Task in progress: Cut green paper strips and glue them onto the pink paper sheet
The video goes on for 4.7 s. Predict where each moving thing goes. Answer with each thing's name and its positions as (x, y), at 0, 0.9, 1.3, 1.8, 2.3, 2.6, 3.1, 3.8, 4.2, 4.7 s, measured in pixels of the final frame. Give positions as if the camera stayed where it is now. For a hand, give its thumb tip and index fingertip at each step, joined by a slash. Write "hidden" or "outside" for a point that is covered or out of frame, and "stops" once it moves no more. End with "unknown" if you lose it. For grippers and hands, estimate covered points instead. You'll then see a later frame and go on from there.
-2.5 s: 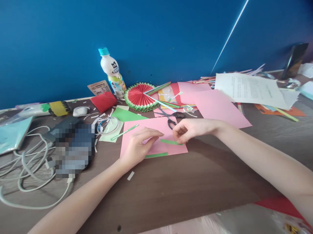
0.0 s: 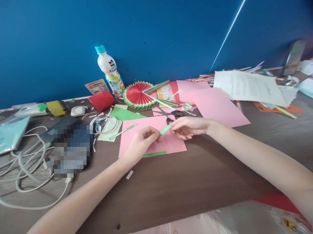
short green paper strip: (166, 129) (167, 136) (179, 143) (176, 151) (173, 152) (171, 153) stops
left hand: (160, 133)/(160, 139) (165, 136)/(164, 140) (162, 136)/(163, 138) (160, 146)/(164, 143) (161, 148)/(163, 147) (163, 148)/(163, 147) stops
right hand: (170, 131)/(174, 134) (170, 136)/(170, 135) (177, 146)/(175, 144) (174, 151)/(172, 145) (174, 149)/(169, 147) stops

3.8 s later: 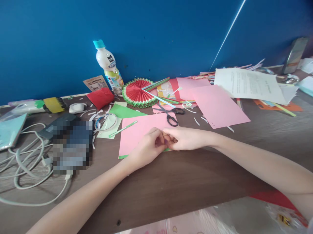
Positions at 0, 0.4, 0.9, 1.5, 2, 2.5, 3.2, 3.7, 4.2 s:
short green paper strip: (169, 150) (169, 150) (169, 150) (169, 150) (170, 149) (177, 148) stops
right hand: (175, 148)/(168, 144) (175, 148)/(168, 144) (175, 148)/(168, 145) (174, 148)/(169, 145) (175, 149)/(175, 143) (182, 147)/(181, 142) (182, 147)/(180, 142) (181, 148)/(181, 142) (180, 149)/(186, 141)

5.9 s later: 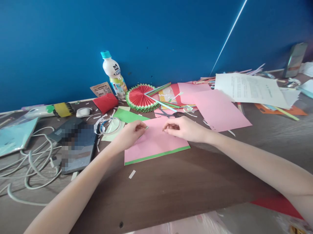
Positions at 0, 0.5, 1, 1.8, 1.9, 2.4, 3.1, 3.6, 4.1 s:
long green paper strip: (143, 128) (149, 144) (158, 133) (160, 133) (160, 133) (157, 130) (159, 135) (157, 131) (154, 133)
left hand: (145, 129)/(145, 131) (156, 132)/(159, 136) (157, 134)/(159, 133) (158, 134)/(160, 135) (158, 133)/(160, 135) (157, 133)/(159, 131) (159, 135)/(157, 128) (150, 135)/(151, 139) (156, 133)/(158, 134)
right hand: (166, 131)/(165, 134) (164, 130)/(158, 133) (162, 132)/(159, 133) (164, 134)/(161, 136) (164, 133)/(162, 136) (183, 104)/(185, 109) (164, 134)/(162, 135) (168, 122)/(163, 123) (164, 133)/(161, 138)

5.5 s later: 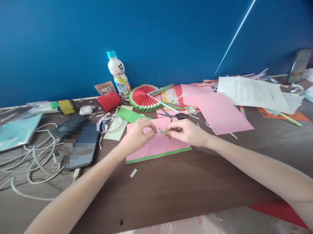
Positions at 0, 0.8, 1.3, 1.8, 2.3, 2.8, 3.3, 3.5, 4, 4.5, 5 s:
pink paper sheet with green border: (158, 139) (158, 139) (158, 139) (158, 139) (158, 139) (158, 139) (162, 150) stops
long green paper strip: (163, 133) (152, 136) (154, 147) (147, 155) (143, 157) (144, 147) (146, 143) (146, 138) (142, 129) (129, 133) (124, 137)
left hand: (153, 130)/(156, 132) (151, 130)/(153, 136) (143, 149)/(146, 152) (138, 152)/(139, 156) (132, 156)/(134, 158) (136, 146)/(136, 149) (139, 143)/(141, 144) (138, 139)/(140, 141) (130, 129)/(133, 128) (123, 139)/(122, 140) (124, 136)/(124, 137)
right hand: (169, 133)/(166, 138) (166, 133)/(156, 134) (160, 148)/(157, 148) (162, 150)/(158, 154) (153, 155)/(151, 154) (157, 144)/(152, 146) (160, 139)/(156, 140) (159, 132)/(156, 134) (151, 124)/(150, 125) (136, 122)/(134, 123) (129, 125)/(126, 125)

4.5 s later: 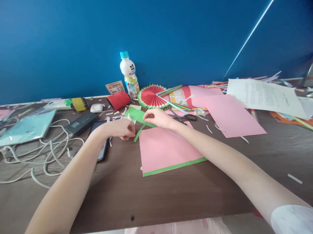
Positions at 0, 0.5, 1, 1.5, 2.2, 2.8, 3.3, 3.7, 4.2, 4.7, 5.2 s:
long green paper strip: (140, 131) (134, 135) (134, 135) (134, 133) (134, 136) stops
pale green paper strip: (200, 112) (200, 112) (200, 112) (200, 112) (192, 107) (172, 133) (167, 126) (167, 128) (169, 127) (170, 124) (167, 126)
left hand: (133, 137)/(132, 138) (135, 133)/(134, 135) (135, 133)/(134, 134) (141, 123)/(135, 128) (147, 122)/(144, 127) (167, 135)/(168, 132) (160, 125)/(164, 118) (158, 116)/(160, 116) (160, 121)/(161, 109) (156, 122)/(158, 115) (152, 132)/(150, 134)
right hand: (146, 121)/(144, 122) (139, 123)/(136, 123) (138, 126)/(136, 123) (190, 107)/(190, 107) (196, 109)/(205, 111) (178, 131)/(180, 135) (183, 126)/(184, 130) (181, 132)/(182, 135) (188, 129)/(188, 132) (191, 125)/(192, 129) (184, 117)/(187, 119)

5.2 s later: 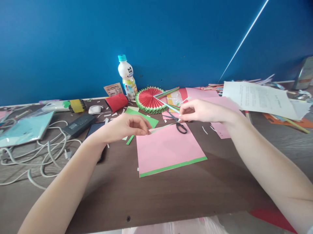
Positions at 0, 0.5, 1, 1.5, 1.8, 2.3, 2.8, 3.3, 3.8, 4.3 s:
pink paper sheet with green border: (168, 149) (170, 151) (171, 151) (170, 151) (166, 130) (164, 126) stops
pale green paper strip: (163, 127) (162, 132) (163, 126) (159, 121) (157, 112) (160, 115) (159, 135) (159, 138) stops
left hand: (147, 134)/(146, 136) (146, 139)/(147, 141) (145, 128)/(148, 129) (146, 126)/(148, 127) (142, 116)/(143, 116) (147, 122)/(147, 119) (142, 141)/(142, 142) (142, 144)/(139, 146) stops
right hand: (180, 119)/(183, 121) (176, 125)/(176, 127) (176, 123)/(176, 124) (174, 120)/(175, 121) (174, 105)/(174, 107) (176, 105)/(177, 108) (172, 127)/(177, 130) (175, 132)/(181, 135) stops

